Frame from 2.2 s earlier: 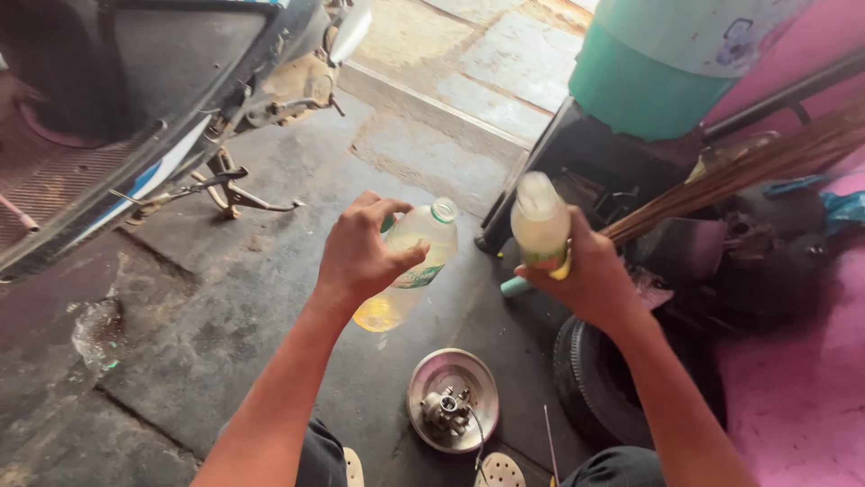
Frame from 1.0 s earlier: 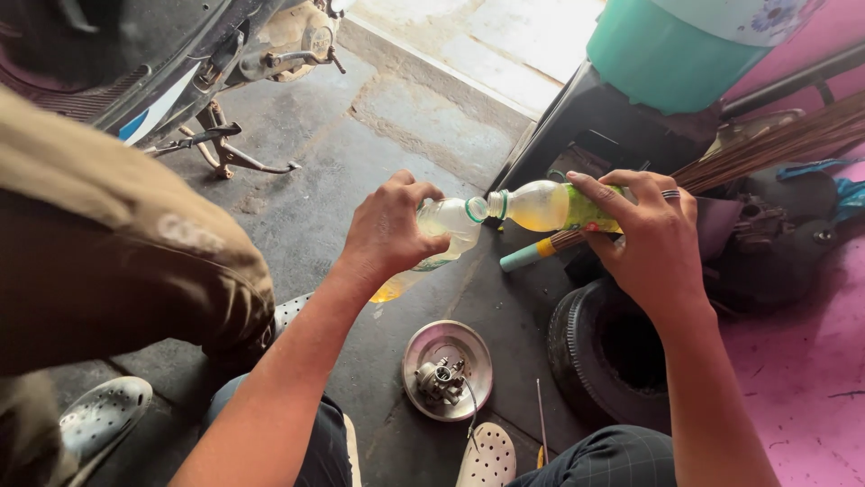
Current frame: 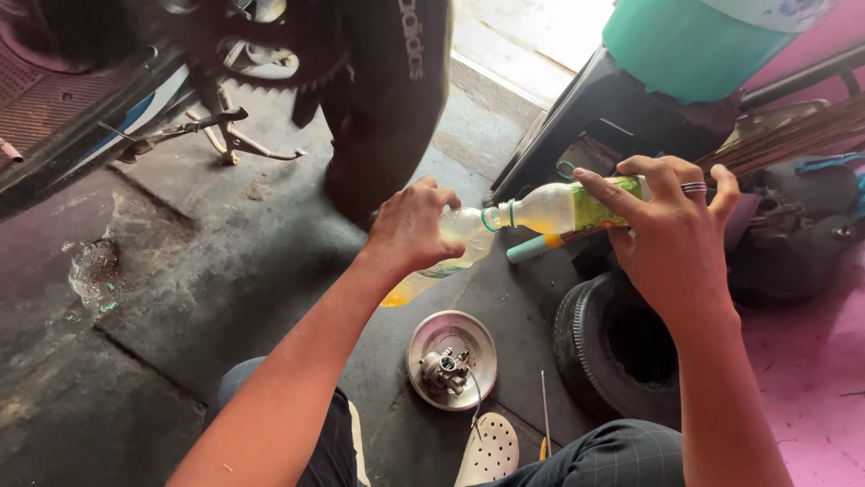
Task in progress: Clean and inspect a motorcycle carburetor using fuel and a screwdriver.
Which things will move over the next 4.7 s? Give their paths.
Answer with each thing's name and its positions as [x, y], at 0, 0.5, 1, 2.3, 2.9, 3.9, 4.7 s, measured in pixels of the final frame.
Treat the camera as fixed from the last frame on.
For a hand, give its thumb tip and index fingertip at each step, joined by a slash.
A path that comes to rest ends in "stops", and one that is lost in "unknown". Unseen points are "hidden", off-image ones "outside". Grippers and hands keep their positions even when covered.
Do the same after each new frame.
large clear plastic bottle: [441, 254] [442, 263] [444, 264] [397, 267] [396, 269] [418, 265] [418, 265]
small bottle with green label: [574, 206] [570, 204] [580, 196] [541, 179] [549, 170] [530, 190] [511, 197]
green bottle cap: hidden hidden hidden hidden hidden [421, 143] [448, 151]
left hand: [457, 248]/[454, 212] [461, 255]/[458, 217] [463, 260]/[457, 223] [399, 266]/[383, 246] [396, 281]/[381, 246] [404, 136]/[427, 124] [457, 168]/[452, 129]
right hand: [611, 226]/[581, 178] [614, 210]/[569, 183] [615, 199]/[566, 193] [556, 212]/[553, 156] [561, 201]/[563, 145] [539, 230]/[538, 169] [520, 240]/[512, 176]

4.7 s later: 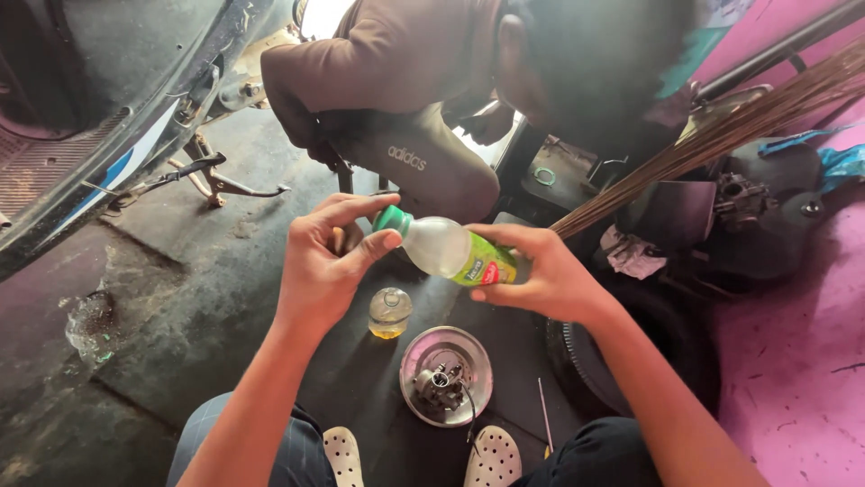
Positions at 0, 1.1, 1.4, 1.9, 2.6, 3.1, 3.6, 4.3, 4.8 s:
small bottle with green label: [462, 254] [469, 282] [470, 283] [468, 276] [459, 324] [418, 318] [588, 291] [638, 362] [638, 362]
green bottle cap: [391, 222] [402, 228] [399, 228] [390, 223] [355, 278] [456, 250] [539, 227] hidden hidden
left hand: [400, 238]/[393, 199] [408, 241]/[410, 210] [405, 247]/[412, 210] [396, 236]/[398, 209] [357, 278]/[368, 241] unknown
right hand: [475, 297]/[461, 234] [492, 343]/[457, 233] [491, 309]/[457, 271] [493, 294]/[463, 270] [535, 351]/[469, 357] [462, 385]/[426, 322] [626, 365]/[594, 299] [757, 367]/[792, 384] [494, 333]/[482, 297]

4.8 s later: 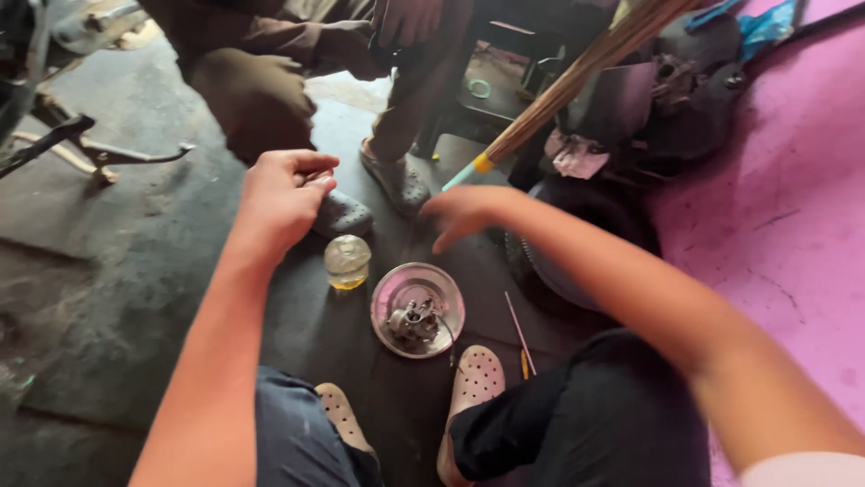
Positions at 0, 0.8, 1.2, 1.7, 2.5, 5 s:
large clear plastic bottle: [347, 262] [374, 224] [426, 231] [426, 278] [405, 250] [181, 309]
orange bottle cap: hidden hidden [368, 155] [367, 194] [349, 165] hidden
left hand: [331, 179]/[333, 160] [340, 158]/[330, 132] [379, 158]/[373, 140] [370, 200]/[381, 166] [352, 170]/[341, 145] unknown
right hand: [442, 250]/[425, 218] [357, 228]/[352, 188] [411, 241]/[429, 199] [415, 283]/[387, 230] [402, 270]/[387, 206] [512, 407]/[538, 385]

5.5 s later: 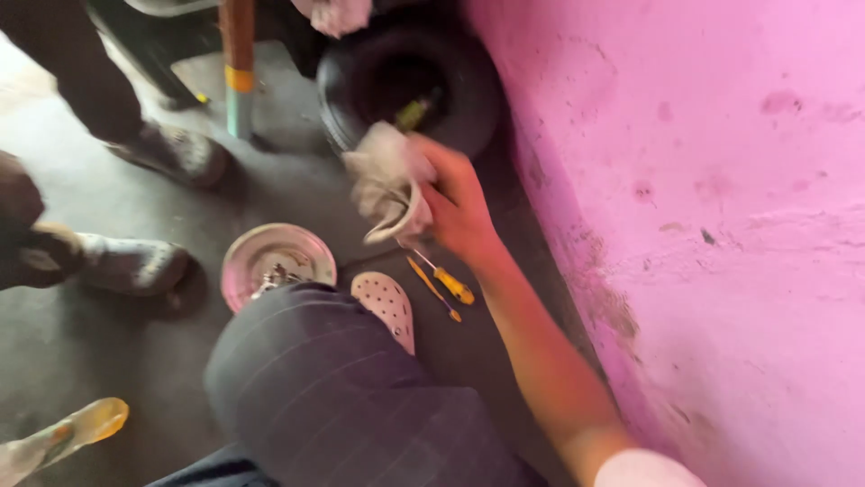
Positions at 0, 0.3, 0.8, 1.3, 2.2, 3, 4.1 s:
metal carburetor: [278, 279] [278, 279] [278, 279] [278, 279] [292, 280] [178, 375] [181, 375]
light grey rag: [389, 183] outside [135, 322] [222, 358] [408, 247] [330, 282] hidden
black cloth: hidden hidden outside outside outside outside [24, 158]
right hand: [406, 181]/[398, 174] outside [381, 134]/[375, 128] [395, 274]/[379, 249] [406, 234]/[392, 245] [323, 278]/[295, 260] [58, 137]/[47, 132]

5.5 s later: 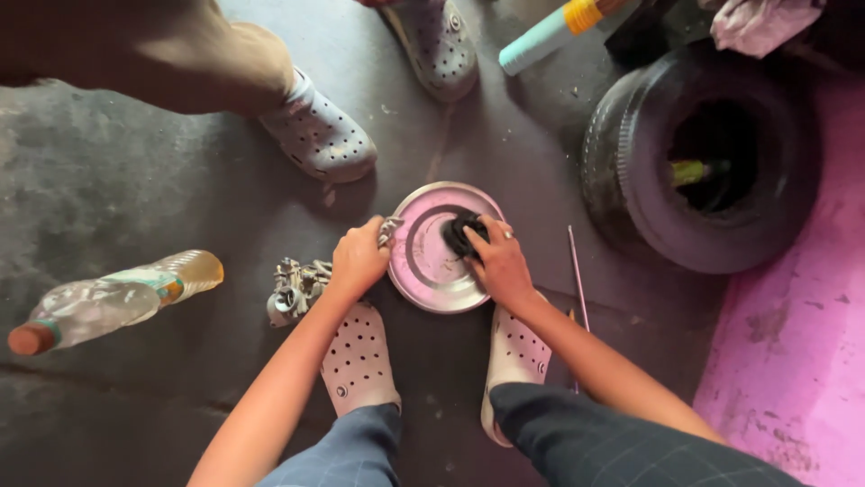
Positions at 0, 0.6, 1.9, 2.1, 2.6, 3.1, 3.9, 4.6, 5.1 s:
black cloth: [464, 235] [433, 273] [457, 284] [447, 237] [457, 268] [415, 269] [440, 236] [456, 247] [435, 229]
right hand: [469, 259]/[469, 226] [450, 287]/[441, 272] [473, 290]/[463, 283] [469, 253]/[455, 234] [494, 273]/[477, 259] [432, 269]/[422, 266] [458, 237]/[447, 221] [492, 248]/[479, 236] [464, 237]/[452, 219]

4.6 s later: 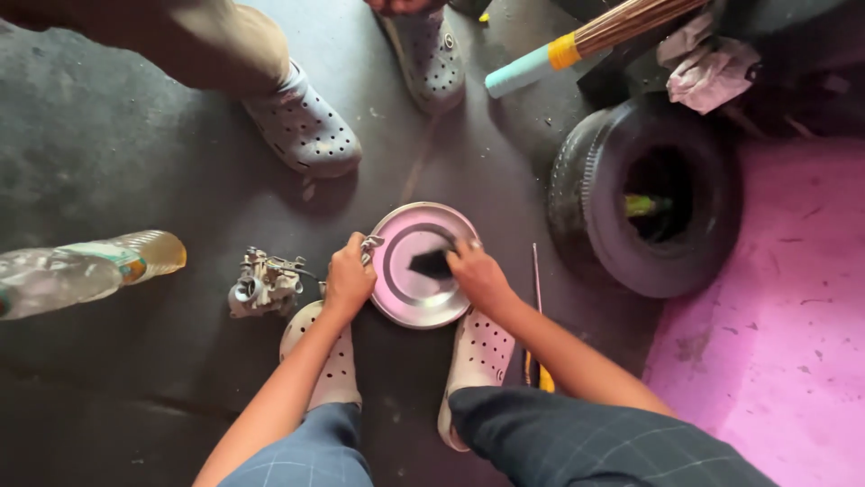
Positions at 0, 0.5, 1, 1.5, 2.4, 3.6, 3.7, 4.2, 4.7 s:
metal carburetor: [266, 284] [266, 284] [266, 284] [266, 284] [266, 284] [268, 272] [262, 275] [294, 286] [340, 304]
round steel plate: [423, 264] [418, 269] [425, 258] [426, 264] [428, 260] [470, 254] stops
light grey rag: [369, 248] [369, 251] [367, 245] [362, 247] [357, 239] [582, 341] [584, 363] [610, 383] [610, 383]
black cloth: [432, 264] [416, 244] [446, 274] [409, 254] [444, 105] hidden hidden hidden hidden
yellow-handled screwdriver: [539, 322] [539, 322] [539, 322] [539, 322] [539, 322] [539, 322] [539, 322] [539, 322] [573, 317]
left hand: [365, 254]/[364, 243] [369, 249]/[367, 242] [364, 253]/[367, 242] [365, 249]/[365, 243] [360, 242]/[351, 224] [294, 302]/[275, 244] [289, 295]/[275, 244] [277, 260]/[294, 250] [308, 285]/[368, 272]
right hand: [465, 269]/[454, 256] [440, 256]/[432, 236] [463, 275]/[455, 268] [407, 256]/[401, 240] [459, 131]/[448, 93] [571, 313]/[570, 308] [583, 343]/[580, 330] [540, 390]/[556, 369] [554, 384]/[568, 351]

